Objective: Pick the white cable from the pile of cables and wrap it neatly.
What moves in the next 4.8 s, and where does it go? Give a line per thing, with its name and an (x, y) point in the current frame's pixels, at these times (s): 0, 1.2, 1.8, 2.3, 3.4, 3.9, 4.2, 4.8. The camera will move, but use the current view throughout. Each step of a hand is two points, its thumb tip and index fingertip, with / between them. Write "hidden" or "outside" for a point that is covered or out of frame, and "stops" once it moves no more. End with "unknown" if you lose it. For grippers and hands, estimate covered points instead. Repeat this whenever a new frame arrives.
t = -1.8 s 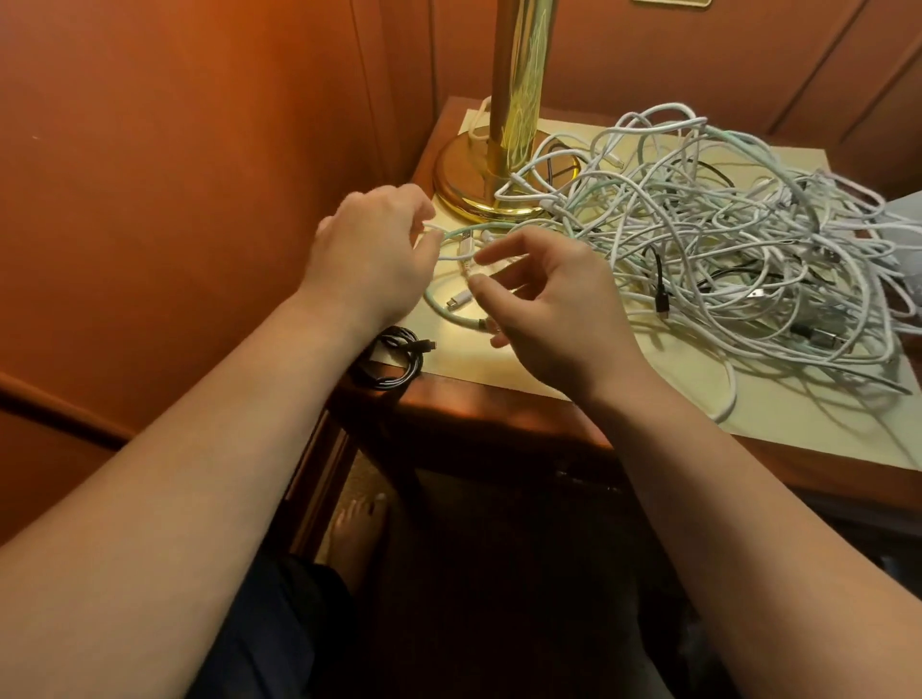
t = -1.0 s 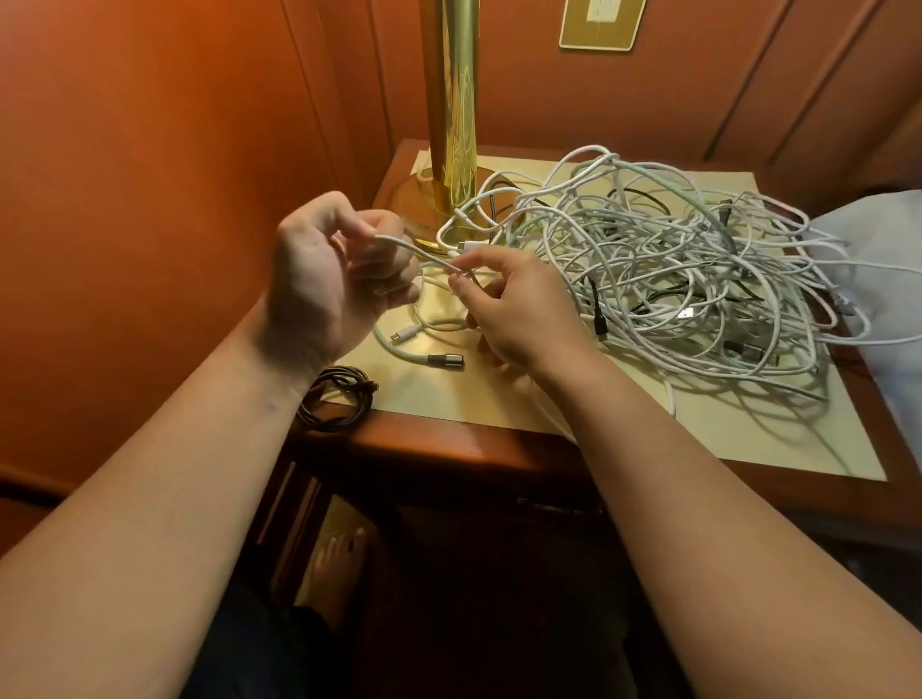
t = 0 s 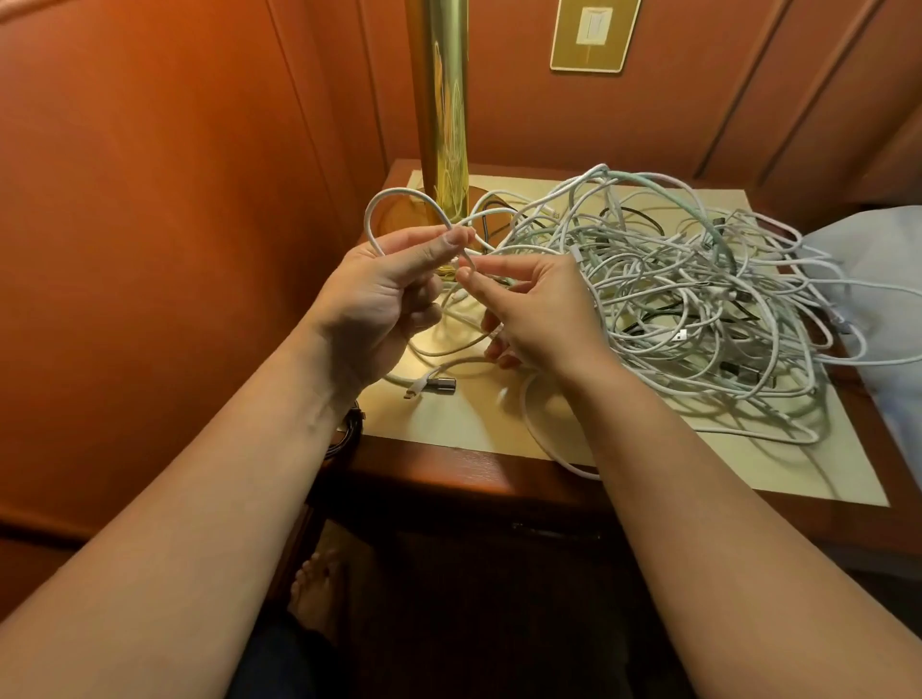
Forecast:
white charging cable: (425, 216) (463, 275) (442, 258) (348, 221) (443, 236) (358, 205) (432, 221) (493, 249)
left hand: (457, 241)/(474, 246) (502, 256)/(486, 315) (468, 264)/(468, 301) (366, 202)/(380, 236) (490, 244)/(489, 248) (418, 193)/(418, 199) (469, 234)/(468, 252) (513, 275)/(511, 301)
right hand: (462, 268)/(462, 254) (472, 271)/(480, 282) (477, 266)/(489, 265) (496, 258)/(509, 261) (499, 258)/(508, 256) (510, 257)/(517, 254) (516, 271)/(517, 270) (515, 276)/(518, 273)

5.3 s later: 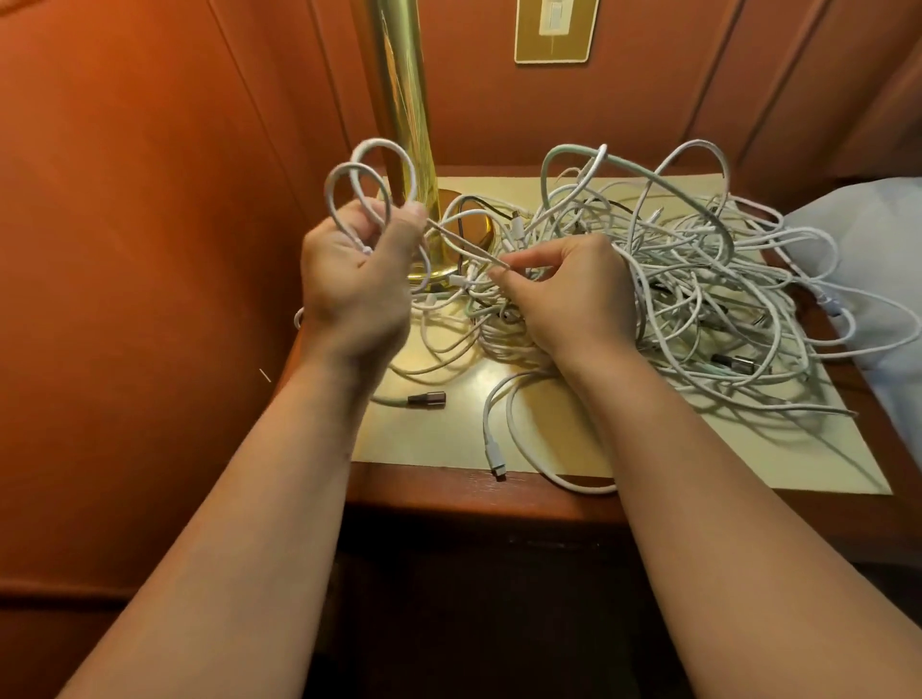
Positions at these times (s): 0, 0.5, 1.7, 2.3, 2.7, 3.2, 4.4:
white charging cable: (377, 202) (435, 237) (296, 192) (442, 239) (470, 260) (464, 244) (453, 267)
left hand: (411, 206)/(425, 236) (469, 245)/(464, 276) (363, 173)/(356, 190) (477, 264)/(470, 287) (528, 268)/(494, 310) (489, 275)/(487, 306) (486, 277)/(474, 311)
right hand: (495, 259)/(504, 259) (491, 261)/(506, 272) (512, 265)/(512, 260) (506, 270)/(508, 265) (526, 293)/(510, 273) (503, 278)/(506, 276) (505, 278)/(509, 274)

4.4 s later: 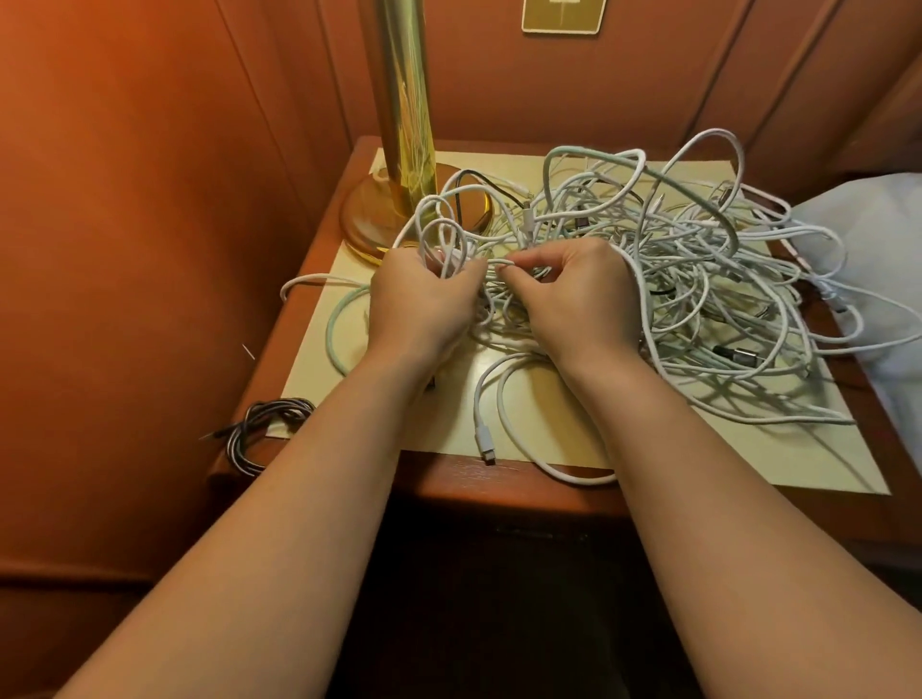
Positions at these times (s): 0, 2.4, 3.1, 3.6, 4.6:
white charging cable: (448, 245) (500, 437) (572, 598) (428, 515) (539, 541)
right hand: (503, 259)/(507, 255) (535, 387)/(517, 423) (584, 492)/(592, 578) (480, 565)/(538, 675) (571, 457)/(552, 494)

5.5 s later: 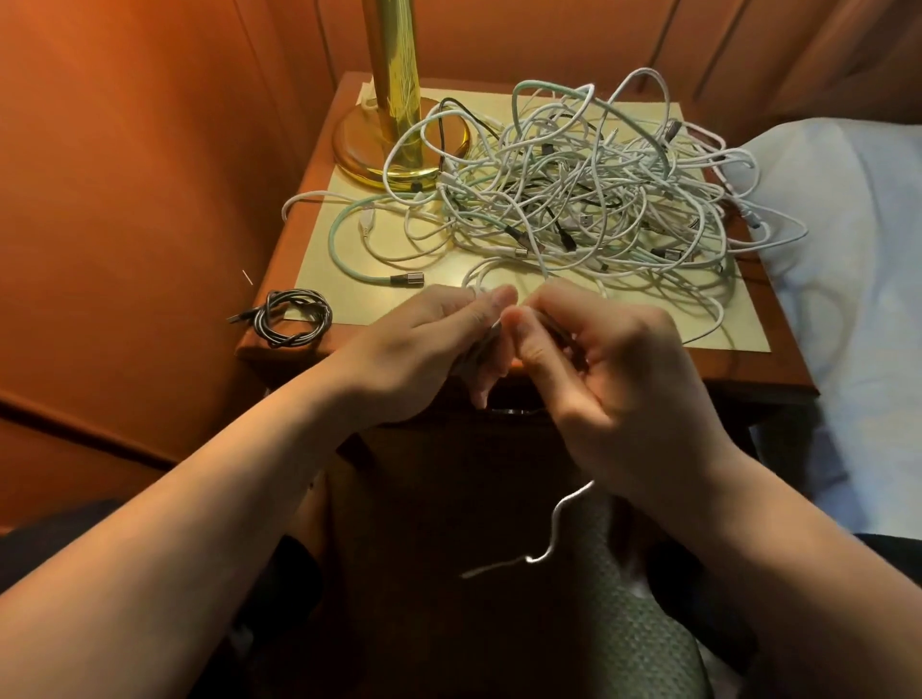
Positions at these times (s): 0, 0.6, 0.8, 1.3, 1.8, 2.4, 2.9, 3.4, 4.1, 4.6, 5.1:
white charging cable: (493, 339) (495, 362) (486, 353) (470, 346) (491, 375) (488, 331) (435, 295) (508, 342) (494, 344) (477, 331) (454, 334)
coiled black cable: (292, 317) (292, 317) (292, 317) (266, 326) (246, 401) (340, 472) stops
left hand: (506, 283)/(501, 367) (527, 327)/(505, 386) (499, 278)/(489, 324) (497, 281)/(508, 347) (515, 309)/(505, 386) (506, 279)/(481, 338) (424, 222)/(467, 265) (528, 294)/(500, 383) (503, 281)/(450, 345) (515, 230)/(487, 304) (464, 242)/(413, 300)
right hand: (516, 315)/(523, 352) (498, 327)/(490, 387) (494, 356)/(494, 413) (516, 359)/(531, 419) (508, 349)/(509, 405) (520, 305)/(513, 352) (487, 344)/(519, 420) (565, 286)/(581, 345) (504, 313)/(494, 340) (496, 288)/(509, 325) (502, 287)/(511, 312)

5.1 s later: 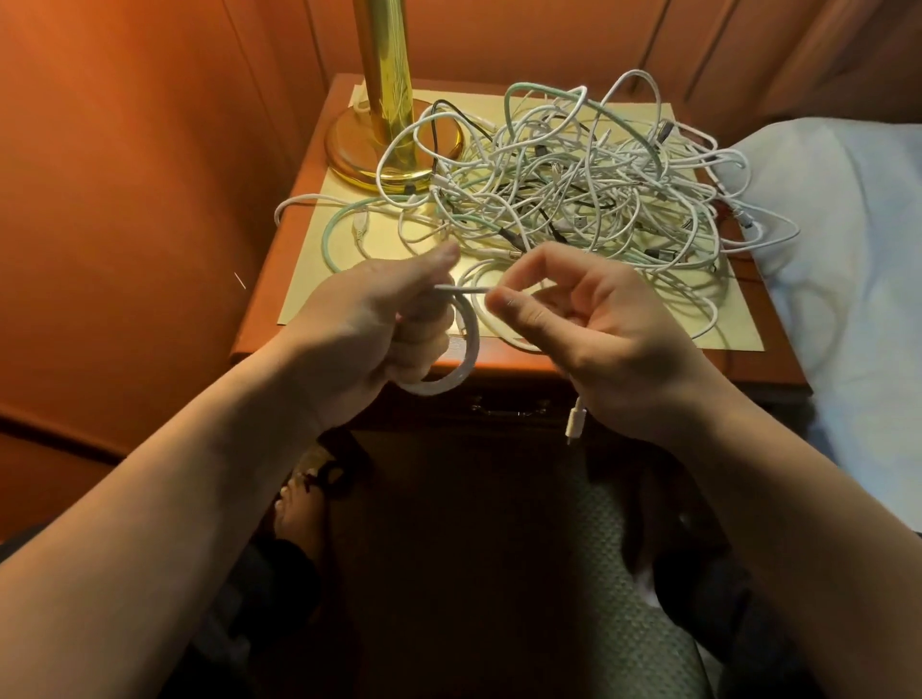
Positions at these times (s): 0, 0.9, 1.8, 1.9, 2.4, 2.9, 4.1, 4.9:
white charging cable: (449, 339) (453, 320) (460, 392) (458, 407) (437, 355) (460, 333) (560, 275) (474, 264)
left hand: (458, 246)/(408, 305) (451, 242)/(414, 291) (488, 304)/(444, 359) (493, 325)/(450, 380) (470, 265)/(427, 329) (478, 206)/(459, 318) (541, 327)/(519, 328) (460, 236)/(462, 256)
right hand: (497, 292)/(506, 316) (491, 331)/(468, 347) (413, 485)/(432, 495) (409, 491)/(428, 506) (404, 468)/(422, 475) (481, 349)/(483, 336) (602, 229)/(619, 273) (515, 214)/(531, 266)

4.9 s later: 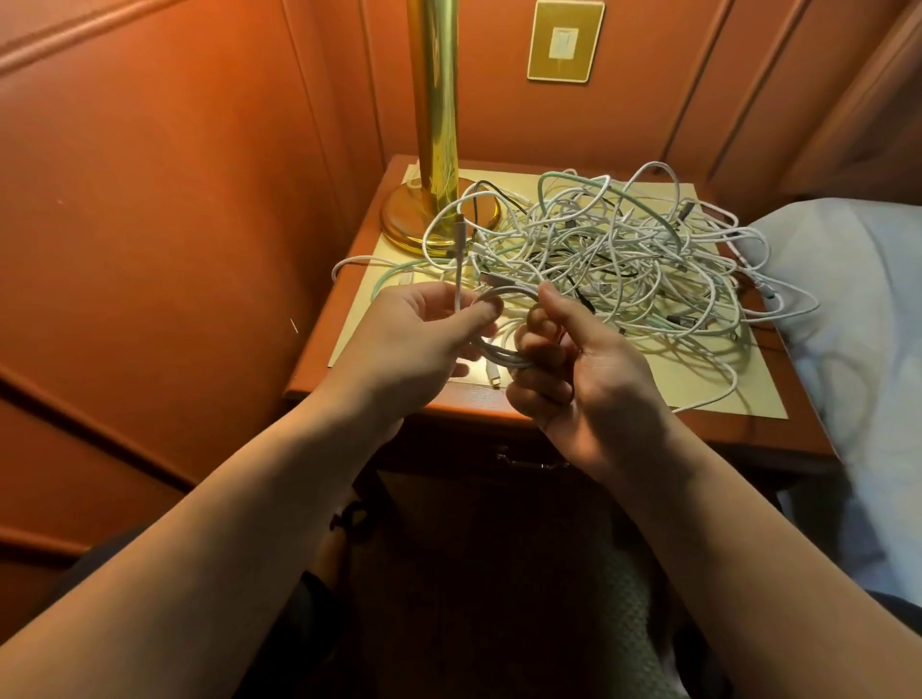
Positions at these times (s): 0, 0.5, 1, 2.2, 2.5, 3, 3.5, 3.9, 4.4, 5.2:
white charging cable: (504, 326) (496, 297) (404, 338) (458, 261) (475, 248) (487, 285) (455, 277) (453, 261) (445, 278) (370, 333)
left hand: (493, 301)/(494, 318) (457, 310)/(459, 311) (413, 327)/(424, 339) (444, 250)/(436, 258) (455, 228)/(455, 243) (477, 290)/(435, 323) (431, 280)/(396, 314) (405, 235)/(412, 246) (425, 242)/(433, 230) (363, 330)/(348, 299)
right hand: (542, 285)/(554, 331) (541, 258)/(551, 305) (433, 291)/(432, 337) (491, 213)/(499, 250) (509, 203)/(521, 240) (498, 237)/(523, 278) (484, 230)/(492, 266) (499, 213)/(501, 260) (473, 227)/(480, 276) (406, 337)/(409, 323)

